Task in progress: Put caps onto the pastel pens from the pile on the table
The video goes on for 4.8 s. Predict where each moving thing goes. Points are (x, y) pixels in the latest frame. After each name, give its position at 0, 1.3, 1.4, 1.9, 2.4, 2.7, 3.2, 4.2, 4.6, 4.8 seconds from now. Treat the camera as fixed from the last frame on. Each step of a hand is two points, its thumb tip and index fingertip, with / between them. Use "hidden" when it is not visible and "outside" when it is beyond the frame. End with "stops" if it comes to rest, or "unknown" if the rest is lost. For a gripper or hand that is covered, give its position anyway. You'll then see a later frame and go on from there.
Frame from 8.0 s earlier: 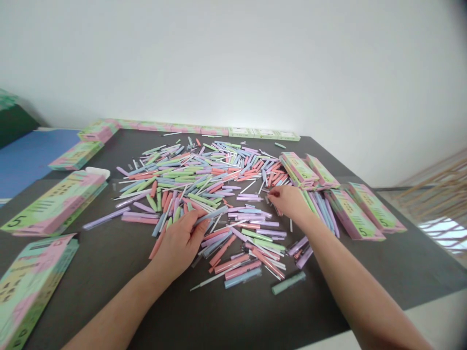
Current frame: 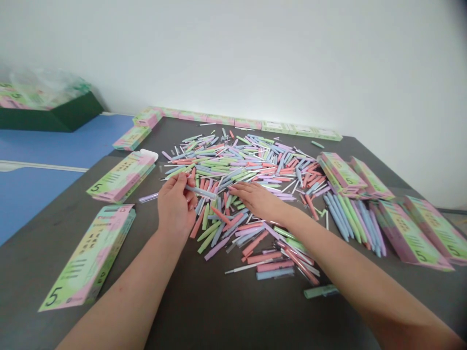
light blue pen barrel: (201, 192) (205, 194) (205, 193) (205, 195) (205, 195) (207, 194) (210, 194) (213, 196) (218, 200) (220, 202)
left hand: (188, 174)/(191, 178) (192, 173)/(193, 179) (193, 174)/(193, 179) (194, 173)/(193, 180) (194, 174)/(194, 179) (195, 175)/(196, 180) (196, 175)/(198, 180) (203, 177)/(203, 182) (210, 184)/(210, 188) (211, 186)/(213, 189)
right hand: (242, 199)/(229, 192) (253, 194)/(241, 194) (250, 198)/(236, 197) (248, 201)/(231, 199) (255, 203)/(240, 200) (239, 226)/(229, 224) (245, 201)/(242, 200) (260, 208)/(253, 207) (301, 204)/(297, 204) (304, 222)/(299, 221)

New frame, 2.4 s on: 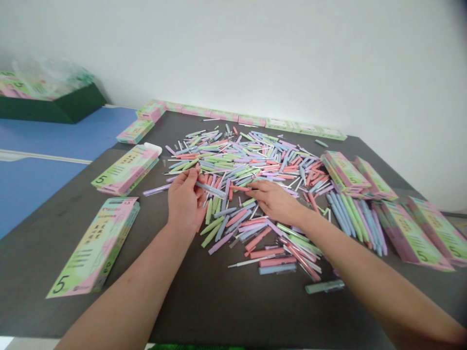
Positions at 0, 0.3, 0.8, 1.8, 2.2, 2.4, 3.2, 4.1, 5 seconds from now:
light blue pen barrel: (210, 190) (212, 188) (215, 188) (218, 191) (222, 195) (224, 197) (226, 199) (240, 192) (234, 193)
left hand: (199, 168)/(199, 174) (200, 170)/(201, 174) (201, 170)/(203, 175) (208, 172)/(208, 177) (215, 178)/(215, 182) (216, 181)/(218, 184) (221, 180)/(218, 184) (232, 187)/(228, 188) (233, 196)/(233, 190)
right hand: (258, 200)/(244, 196) (242, 221)/(233, 219) (248, 197)/(245, 196) (263, 204)/(257, 204) (305, 202)/(300, 202) (307, 219)/(302, 218) (304, 201)/(293, 194) (295, 208)/(289, 210) (294, 217)/(292, 213)

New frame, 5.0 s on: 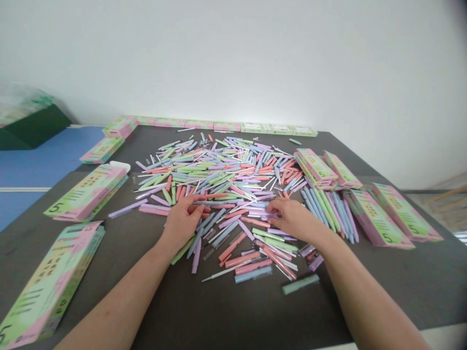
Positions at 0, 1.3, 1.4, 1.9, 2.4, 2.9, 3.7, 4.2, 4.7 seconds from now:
lavender pen barrel: hidden hidden hidden (251, 242) (232, 239) (228, 243) (234, 214) (231, 217) (230, 217)
left hand: (206, 207)/(206, 199) (219, 212)/(220, 213) (220, 211)/(219, 212) (218, 209)/(218, 211) (213, 204)/(212, 209) (210, 202)/(209, 208) (222, 218)/(218, 215) (226, 221)/(222, 217) (228, 220)/(223, 218)
right hand: (271, 219)/(268, 215) (253, 244)/(245, 248) (252, 249)/(247, 256) (251, 244)/(249, 247) (230, 245)/(225, 238) (232, 250)/(223, 233) (266, 210)/(269, 206) (260, 215)/(263, 210) (256, 213)/(254, 212)

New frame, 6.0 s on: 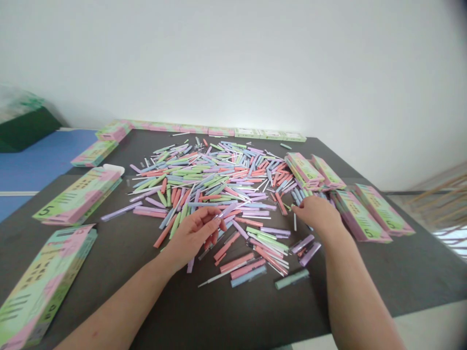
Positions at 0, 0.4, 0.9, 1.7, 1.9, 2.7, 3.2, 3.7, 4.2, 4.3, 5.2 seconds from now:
lavender pen barrel: (223, 213) (226, 215) (218, 218) (218, 220) (218, 221) (216, 223) (210, 223) (207, 225) (206, 224) (206, 224) (215, 225)
thin white pen refill: (295, 220) (295, 221) (277, 208) (274, 197) (273, 196) (275, 195) (265, 194) (262, 203) (262, 205) (262, 205) (245, 218)
left hand: (225, 219)/(224, 219) (225, 223)/(224, 222) (226, 227)/(223, 227) (226, 227)/(221, 236) (226, 227)/(220, 237) (226, 228)/(219, 239) (218, 229)/(210, 243) (216, 232)/(207, 246) (215, 231)/(207, 245) (215, 231)/(207, 245) (222, 233)/(213, 246)
right hand: (295, 207)/(301, 211) (291, 215)/(296, 214) (275, 203)/(276, 208) (284, 197)/(276, 197) (281, 203)/(274, 203) (281, 196)/(279, 197) (271, 200)/(266, 195) (267, 210)/(263, 205) (267, 211)/(263, 207) (267, 212)/(263, 208) (256, 221)/(250, 219)

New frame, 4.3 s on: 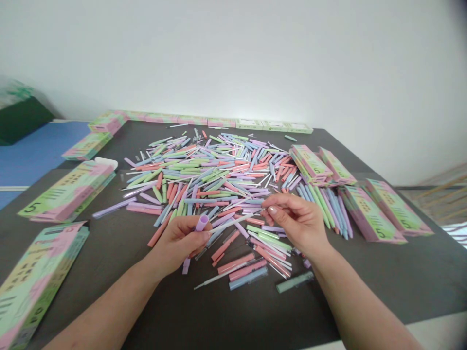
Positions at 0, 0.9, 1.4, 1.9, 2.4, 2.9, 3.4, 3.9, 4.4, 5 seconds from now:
lavender pen barrel: (201, 224) (211, 225) (214, 223) (222, 227) (218, 230) (219, 230) (220, 229) (219, 226) (217, 216) (218, 216)
thin white pen refill: (263, 208) (244, 221) (256, 206) (252, 216) (248, 219) (246, 220) (242, 222) (243, 217) hidden hidden
left hand: (210, 232)/(202, 246) (219, 233)/(209, 247) (223, 229)/(227, 230) (224, 231)/(233, 227) (225, 234)/(234, 223) (227, 238)/(234, 223) (226, 234)/(228, 223) (226, 231)/(227, 223) (220, 221)/(220, 216) (220, 222)/(220, 216)
right hand: (269, 211)/(264, 206) (257, 221)/(250, 218) (276, 204)/(269, 202) (267, 211)/(260, 212) (261, 213)/(255, 214) (256, 215)/(251, 217) (250, 218)/(242, 218) (255, 211)/(248, 213) (245, 218)/(243, 220) (242, 226)/(245, 230)

